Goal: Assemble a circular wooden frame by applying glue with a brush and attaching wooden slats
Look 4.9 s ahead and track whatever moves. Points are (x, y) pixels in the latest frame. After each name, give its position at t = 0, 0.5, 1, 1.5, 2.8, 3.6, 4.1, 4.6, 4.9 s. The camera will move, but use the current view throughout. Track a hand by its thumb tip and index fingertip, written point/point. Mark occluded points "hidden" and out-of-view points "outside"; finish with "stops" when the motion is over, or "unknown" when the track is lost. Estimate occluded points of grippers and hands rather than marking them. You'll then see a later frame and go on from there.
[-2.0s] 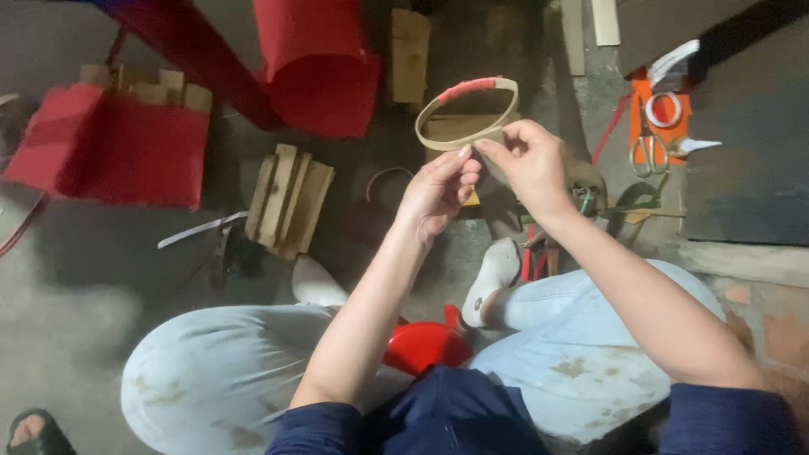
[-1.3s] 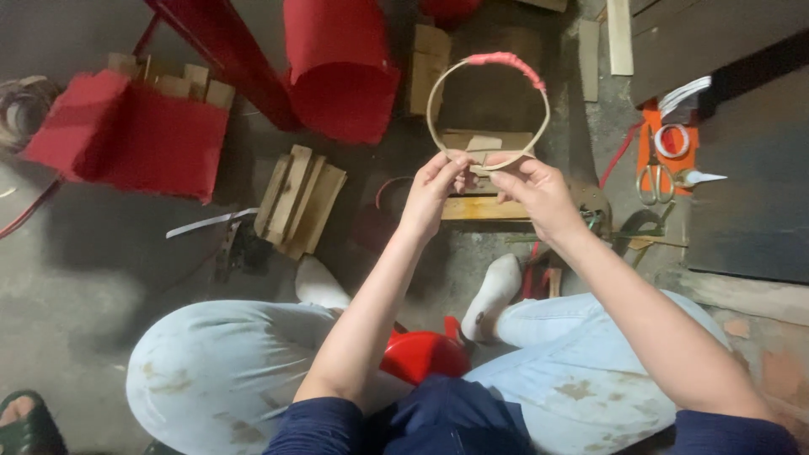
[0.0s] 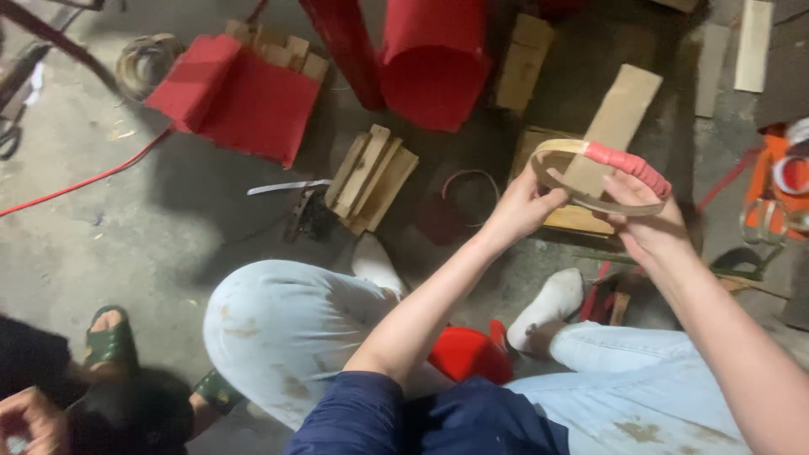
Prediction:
bamboo hoop with red wrap and attached slat: (602, 167) (602, 175) (555, 211) (565, 220) (566, 221) (566, 221) (568, 224) (578, 226) (583, 228)
left hand: (564, 194)/(566, 158) (549, 193)/(553, 156) (527, 228)/(538, 199) (534, 229)/(536, 223) (491, 223)/(488, 206) (529, 247)/(526, 231) (555, 253)/(545, 236) (557, 237)/(546, 225) (557, 234)/(546, 209)
right hand: (602, 181)/(605, 177) (612, 181)/(608, 174) (573, 199)/(573, 193) (621, 197)/(615, 191) (623, 209)/(624, 208) (636, 199)/(636, 201) (629, 213)/(630, 212) (626, 216)/(624, 217) (620, 217)/(619, 217)

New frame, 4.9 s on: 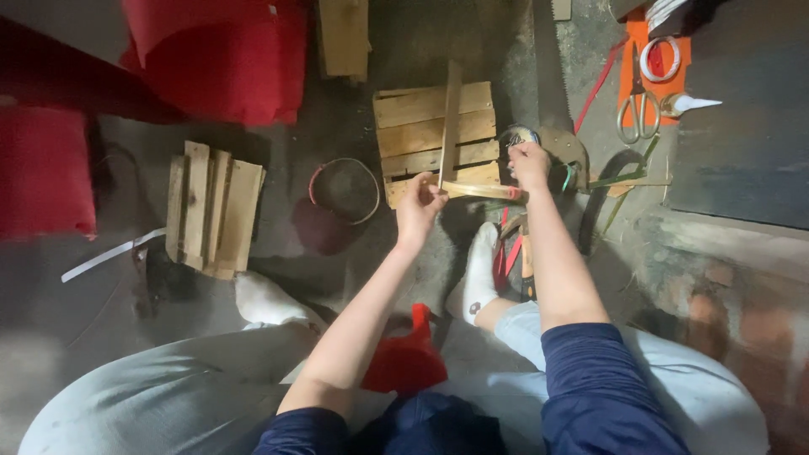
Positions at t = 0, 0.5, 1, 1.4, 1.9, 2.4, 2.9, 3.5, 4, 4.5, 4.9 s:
bamboo hoop with red wrap and attached slat: (473, 185) (462, 186) (444, 185) (445, 184) (449, 185) (450, 187) (448, 187) (445, 181) (441, 188) (449, 177) (442, 180)
claw hammer: (526, 262) (526, 262) (526, 262) (526, 262) (526, 262) (526, 262) (526, 262) (526, 262) (533, 252) (516, 261) (491, 273)
left hand: (449, 199)/(431, 174) (440, 186)/(436, 191) (430, 198)/(415, 175) (418, 204)/(410, 201) (423, 201)/(401, 178) (435, 194)/(432, 184) (437, 187)/(430, 185) (436, 185)/(431, 184) (434, 189)/(429, 188) (439, 183)/(434, 182) (431, 187)/(428, 186)
right hand: (510, 150)/(510, 149) (513, 151)/(512, 148) (528, 186)/(529, 183) (450, 199)/(452, 194) (441, 194)/(445, 184) (438, 192)/(439, 188) (434, 191)/(442, 186) (595, 240)/(596, 227) (528, 257)/(534, 253) unknown

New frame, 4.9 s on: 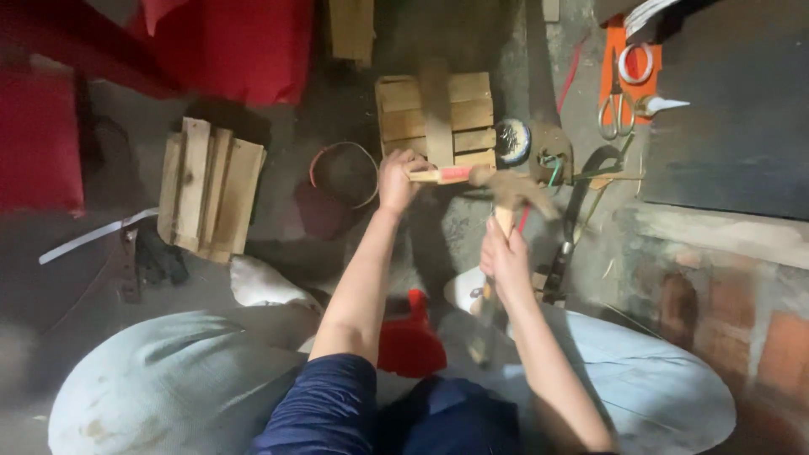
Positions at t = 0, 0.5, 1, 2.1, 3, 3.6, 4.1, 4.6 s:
claw hammer: (498, 250) (460, 258) (452, 241) (455, 249) stops
right hand: (490, 219)/(492, 238) (452, 227)/(456, 244) (448, 212)/(451, 229) stops

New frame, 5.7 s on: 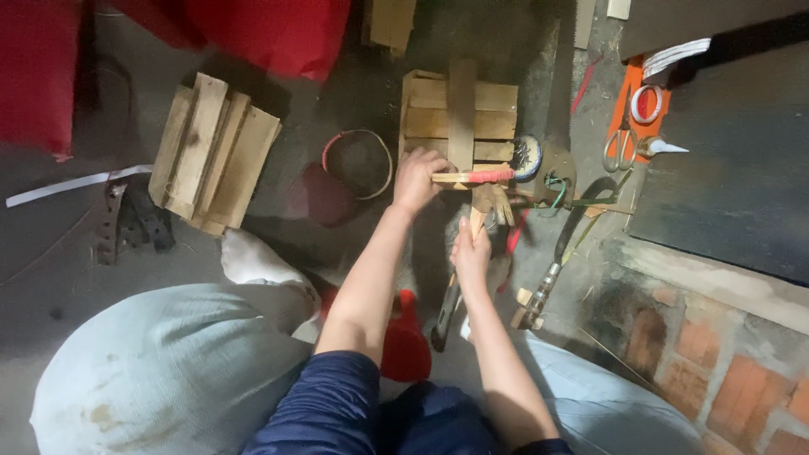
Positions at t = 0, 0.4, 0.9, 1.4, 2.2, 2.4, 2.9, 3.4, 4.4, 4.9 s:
bamboo hoop with red wrap and attached slat: (470, 169) (470, 167) (472, 167) (472, 173) (475, 171) (475, 171) (476, 173) (478, 171) (468, 164) (454, 152)
claw hammer: (469, 250) (470, 245) (468, 247) (469, 252) (471, 250) (472, 251) (471, 252) (473, 249) (527, 231) (495, 222)
left hand: (454, 184)/(449, 175) (449, 178)/(449, 178) (450, 177)/(449, 178) (449, 177)/(449, 178) (452, 180)/(452, 179) (450, 180)/(450, 181) (448, 181)/(448, 181) (450, 183)/(449, 180) (440, 179)/(427, 144) (429, 137)/(421, 134)
right hand: (465, 220)/(463, 232) (467, 217)/(464, 228) (464, 218)/(460, 229) (466, 221)/(463, 232) (470, 220)/(465, 232) (468, 220)/(465, 232) (471, 220)/(469, 233) (469, 221)/(465, 232) (514, 197)/(529, 191) (484, 196)/(493, 189)

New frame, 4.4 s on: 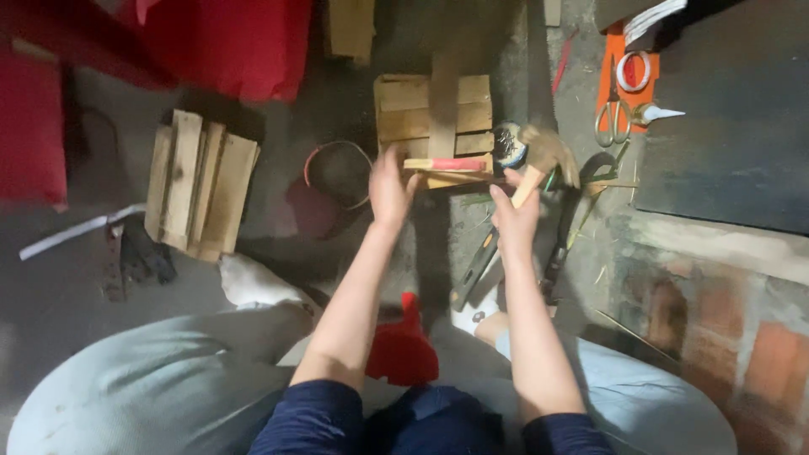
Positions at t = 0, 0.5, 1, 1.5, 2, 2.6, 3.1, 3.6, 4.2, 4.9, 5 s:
bamboo hoop with red wrap and attached slat: (445, 158) (431, 148) (427, 128) (439, 133) (468, 139) (455, 137) (454, 144) (458, 162) (450, 142) (454, 162) (449, 140)
claw hammer: (508, 217) (480, 213) (474, 237) (464, 238) stops
left hand: (419, 177)/(400, 144) (403, 137)/(395, 135) (409, 145)/(403, 159) (422, 159)/(421, 168) (432, 167)/(429, 167) (424, 156)/(419, 160) (425, 156)/(420, 156) (428, 168)/(425, 159) (428, 166)/(423, 160) stops
right hand: (492, 185)/(507, 177) (465, 188)/(474, 179) (470, 219)/(480, 218) (492, 173)/(494, 158) (448, 168)/(449, 162) (442, 162)/(441, 159) (442, 161)/(443, 159) (446, 168)/(449, 172) (442, 164)/(444, 162) (461, 186)/(461, 189) (446, 205)/(444, 203)

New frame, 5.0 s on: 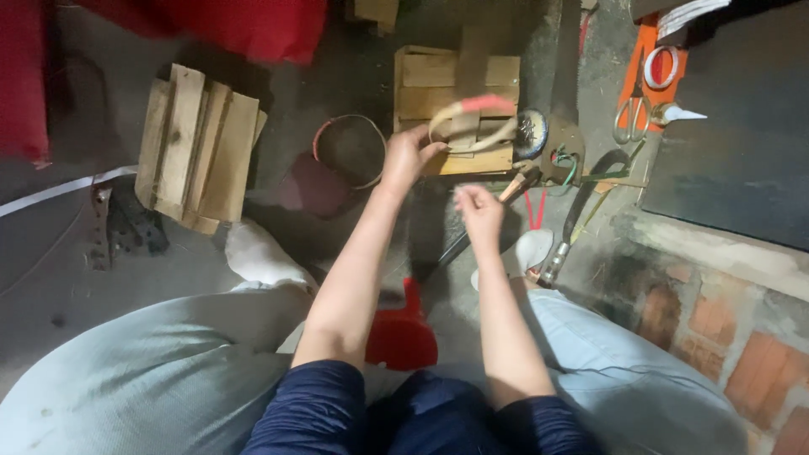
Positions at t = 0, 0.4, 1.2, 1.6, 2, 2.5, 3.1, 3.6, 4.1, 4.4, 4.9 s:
bamboo hoop with red wrap and attached slat: (473, 124) (467, 119) (481, 123) (507, 130) (503, 128) (502, 131) (486, 132) (492, 130) (489, 116) (490, 118) (486, 130)
left hand: (443, 147)/(438, 141) (441, 146)/(435, 141) (453, 142)/(447, 135) (482, 141)/(468, 137) (473, 141)/(462, 137) (448, 156)/(451, 137) (447, 151)/(449, 137) (455, 149)/(451, 144) stops
right hand: (460, 191)/(458, 190) (433, 212)/(430, 210) (471, 147)/(471, 141) (487, 155)/(484, 147) (480, 153)/(478, 147) (475, 146)/(475, 144) (468, 144)/(469, 142) (471, 147)/(472, 146) (471, 143)/(470, 139) (473, 142)/(472, 140) (466, 145)/(468, 145)

